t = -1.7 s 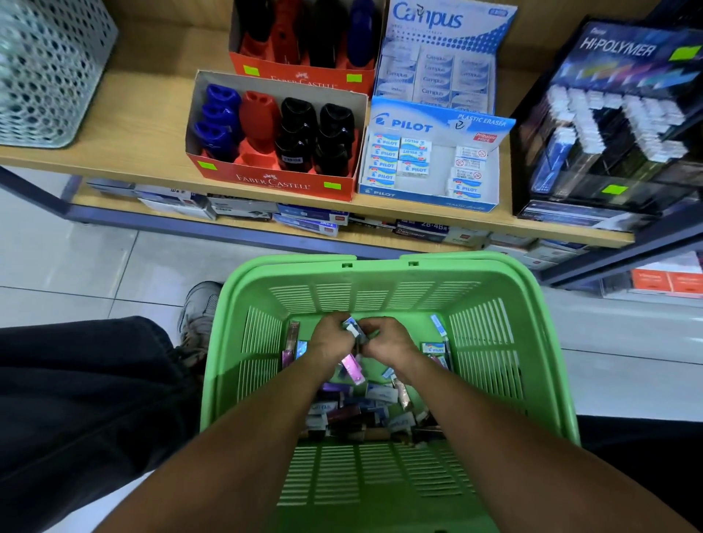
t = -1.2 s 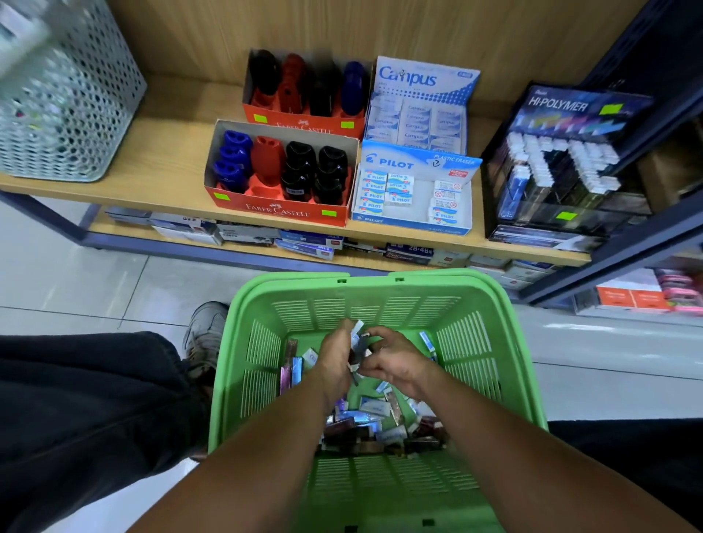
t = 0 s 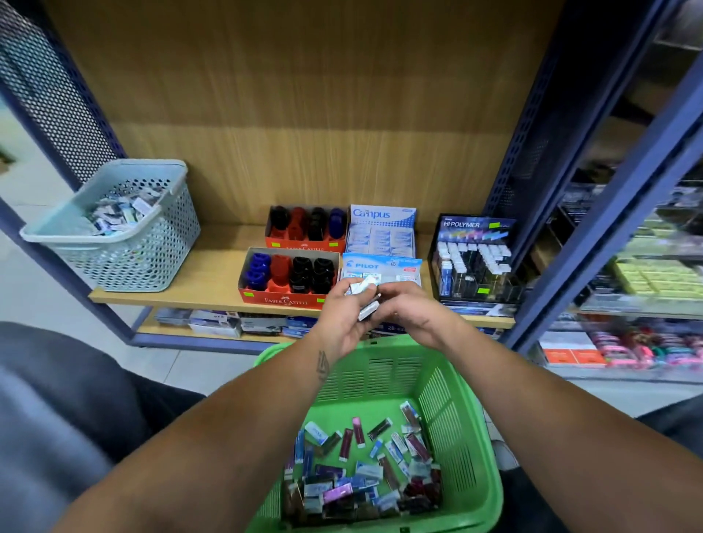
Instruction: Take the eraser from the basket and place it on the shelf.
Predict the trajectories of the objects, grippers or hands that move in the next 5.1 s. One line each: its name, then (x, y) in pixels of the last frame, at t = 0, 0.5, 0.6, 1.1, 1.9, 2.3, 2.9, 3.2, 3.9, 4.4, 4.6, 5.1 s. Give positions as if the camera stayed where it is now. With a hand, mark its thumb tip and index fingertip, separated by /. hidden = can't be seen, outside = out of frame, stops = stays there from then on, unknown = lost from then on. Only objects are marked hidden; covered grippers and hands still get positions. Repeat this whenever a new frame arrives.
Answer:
white Campus eraser: (362, 285) (360, 257) (359, 254) (383, 235) (371, 229) (367, 227) hidden hidden hidden hidden hidden hidden
white Pilot eraser: (368, 310) (348, 275) (347, 272) (350, 251) (345, 231) (343, 235) (355, 235) (361, 238) (366, 249) (373, 292) stops
white Campus eraser: hidden hidden hidden (349, 234) (337, 216) (336, 219) (353, 217) (352, 223) (359, 232) (350, 241) stops
dark pencil lead case: hidden hidden hidden hidden (352, 222) (348, 226) (368, 226) (381, 224) (386, 256) (380, 289) stops
left hand: (374, 290)/(371, 283) (357, 264)/(360, 258) (356, 262)/(362, 256) (357, 243)/(356, 234) (350, 221)/(342, 218) (350, 226)/(343, 220) (362, 227)/(361, 218) (361, 238)/(364, 226) (361, 247)/(363, 239) (349, 254)/(354, 243) stops
right hand: (374, 321)/(364, 297) (369, 267)/(366, 254) (369, 267)/(367, 253) (390, 243)/(394, 233) (377, 231)/(383, 227) (376, 232)/(376, 222) (377, 229)/(373, 221) (393, 228)/(389, 224) (373, 248)/(376, 251) (390, 292)/(380, 292) stops

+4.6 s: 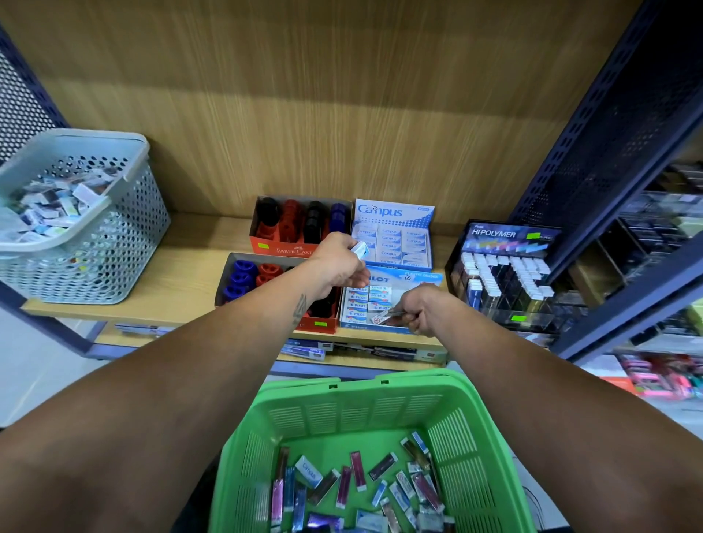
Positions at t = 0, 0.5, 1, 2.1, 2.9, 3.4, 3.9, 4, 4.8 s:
white Campus eraser: (359, 251) (360, 252) (364, 258) (363, 261) (374, 264) (388, 236) (367, 243) (370, 243) hidden
dark pencil lead case: (393, 313) (388, 315) (392, 320) (388, 320) (388, 295) (396, 259) (371, 264) (372, 261) (459, 268)
left hand: (357, 267)/(362, 254) (357, 270)/(361, 255) (359, 274)/(357, 254) (361, 277)/(364, 267) (367, 272)/(364, 265) (341, 231)/(348, 224) (338, 230)/(344, 222) (335, 230)/(344, 221) (438, 272)/(434, 268)
right hand: (396, 315)/(395, 319) (396, 313)/(391, 316) (396, 317)/(394, 314) (394, 317)/(406, 306) (377, 277)/(377, 257) (394, 242)/(403, 233) (382, 245)/(384, 233) (383, 245)/(387, 232) (471, 278)/(473, 264)

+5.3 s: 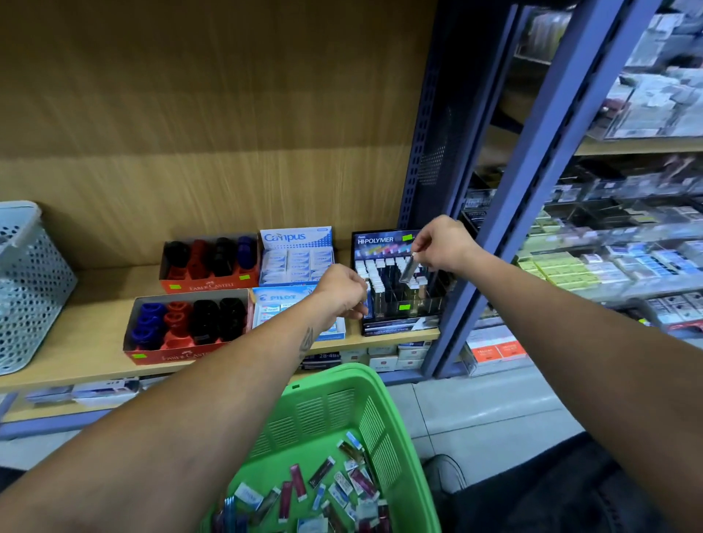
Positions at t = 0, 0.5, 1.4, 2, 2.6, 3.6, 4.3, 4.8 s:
dark pencil lead case: (410, 269) (424, 288) hidden hidden hidden hidden hidden hidden
gray pencil lead case: hidden hidden hidden hidden hidden (272, 453) (282, 372) (305, 308)
blue pencil lead case: hidden hidden hidden hidden hidden (297, 467) (293, 414) (307, 342)
pink pencil lead case: hidden hidden hidden hidden hidden hidden (247, 378) (259, 304)
white Campus eraser: hidden hidden hidden hidden hidden hidden (258, 375) (269, 302)
left hand: (357, 298)/(365, 293) (357, 309)/(367, 307) (273, 464)/(277, 457) outside/(296, 501) outside/(284, 509) (288, 491)/(288, 466) (288, 398)/(290, 389) (300, 329)/(293, 317)
right hand: (419, 256)/(418, 257) (439, 271)/(427, 272) (338, 444)/(329, 441) outside/(302, 491) outside/(296, 513) (277, 468)/(274, 453) (283, 377)/(283, 361) (312, 311)/(314, 296)

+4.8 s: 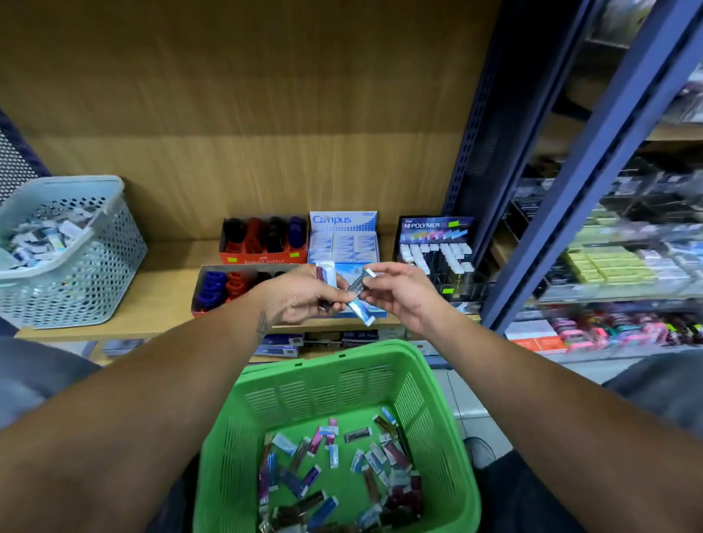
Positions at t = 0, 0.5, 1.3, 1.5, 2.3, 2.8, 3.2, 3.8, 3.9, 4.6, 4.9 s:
gray pencil lead case: (360, 280) (389, 261) (440, 260) (435, 262) hidden hidden hidden hidden hidden hidden hidden
blue pencil lead case: (361, 311) (380, 285) (411, 298) (408, 298) (399, 288) (397, 278) (440, 243) (412, 281) stops
dark pencil lead case: hidden hidden hidden hidden (375, 292) (375, 281) (387, 272) (385, 269) (388, 270) (443, 265) (441, 269)
pink pencil lead case: (320, 274) (341, 255) (377, 270) (372, 271) (359, 265) (349, 267) (365, 258) (361, 258) (362, 259) (378, 265) (376, 267)
white Campus eraser: (328, 273) (349, 254) (383, 267) (378, 268) (366, 261) (356, 266) (373, 256) (371, 254) (373, 257) hidden hidden
left hand: (355, 299)/(349, 288) (374, 280)/(366, 270) (403, 294)/(399, 283) (398, 294)/(395, 283) (390, 285)/(387, 274) (374, 294)/(382, 267) (389, 283)/(393, 262) (386, 279)/(380, 266) (388, 281)/(385, 268) (398, 280)/(392, 275) (396, 283)/(393, 279)
right hand: (366, 284)/(367, 271) (406, 258)/(403, 250) (453, 251)/(446, 251) (446, 254)/(438, 254) (389, 278)/(392, 273) (409, 273)/(404, 264) (452, 231)/(446, 227) (418, 268)/(410, 263) (416, 271)/(409, 262) (453, 250)/(449, 249) (444, 255)/(440, 255)

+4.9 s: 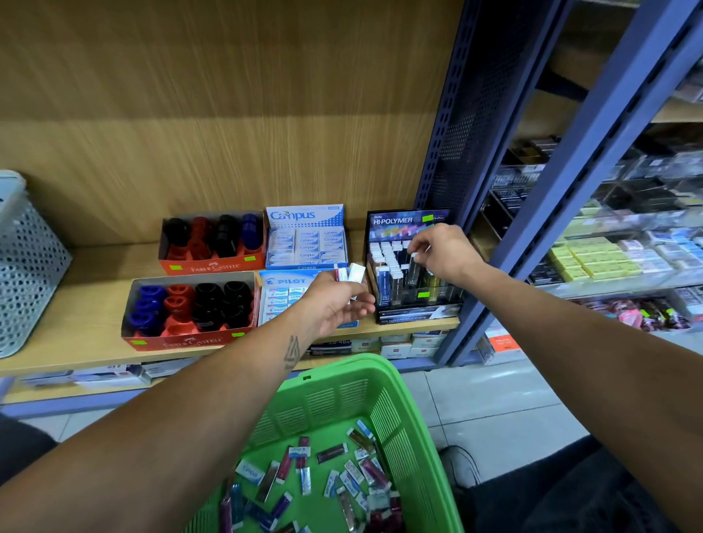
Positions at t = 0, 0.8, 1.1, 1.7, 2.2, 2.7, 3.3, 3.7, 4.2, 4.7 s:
pink pencil lead case: (341, 274) (337, 277) (338, 275) (314, 273) (298, 276) (354, 259) (400, 250) (442, 233) (438, 254) hidden
white Campus eraser: (356, 274) (364, 278) (366, 274) (350, 270) (311, 291) (354, 289) (367, 293) (374, 289) (373, 294) (357, 284)
white Campus eraser: hidden hidden hidden (325, 287) (300, 302) (342, 274) (358, 282) (364, 279) (363, 284) (348, 278)
left hand: (365, 292)/(361, 286) (365, 293)/(363, 285) (370, 291)/(370, 284) (323, 298)/(332, 283) (306, 286)/(314, 284) (351, 280)/(354, 279) (362, 286)/(362, 283) (369, 283)/(368, 281) (369, 289)/(371, 286) (348, 283)/(354, 277)
right hand: (417, 256)/(413, 256) (414, 263)/(404, 253) (367, 271)/(364, 263) (360, 283)/(353, 266) (327, 297)/(317, 281) (367, 250)/(367, 249) (418, 249)/(407, 240) (456, 228)/(444, 222) (457, 246)/(441, 247) (406, 237)/(399, 238)

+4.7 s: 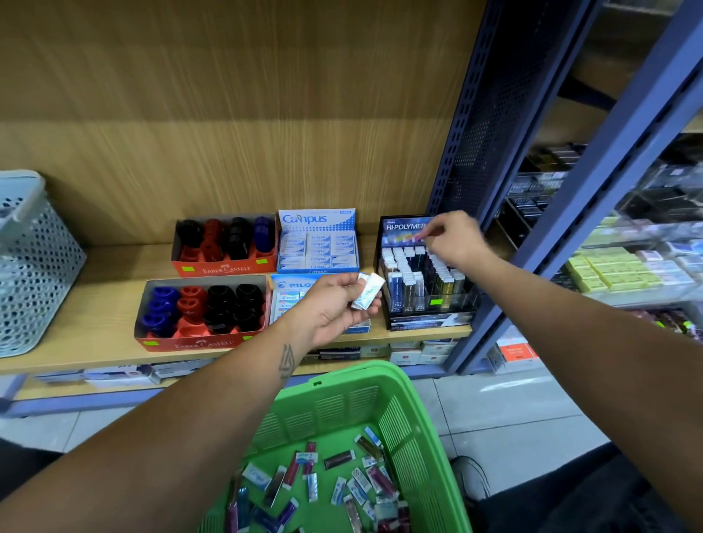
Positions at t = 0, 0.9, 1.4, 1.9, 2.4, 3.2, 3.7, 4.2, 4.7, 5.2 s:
white Campus eraser: (370, 290) (324, 248) (305, 255) hidden hidden hidden hidden hidden hidden hidden
white Campus eraser: (361, 284) (276, 260) (281, 240) (282, 246) (298, 259) hidden hidden hidden hidden hidden
bunch of erasers and lead cases: hidden hidden hidden hidden hidden hidden hidden hidden (354, 520) (339, 501)
left hand: (361, 288)/(368, 283) (269, 265)/(272, 257) (270, 241)/(274, 236) (264, 247)/(266, 237) (255, 241)/(257, 235) (263, 267)/(275, 265) (302, 446)/(305, 448) outside/(336, 512) outside outside/(319, 488)
right hand: (420, 243)/(414, 243) (329, 247)/(339, 244) (305, 257)/(313, 250) (309, 249)/(298, 242) (299, 265)/(307, 253) (307, 261)/(287, 261) (343, 428)/(331, 426) (381, 509)/(369, 491) (370, 513)/(365, 484) (362, 508)/(365, 483)

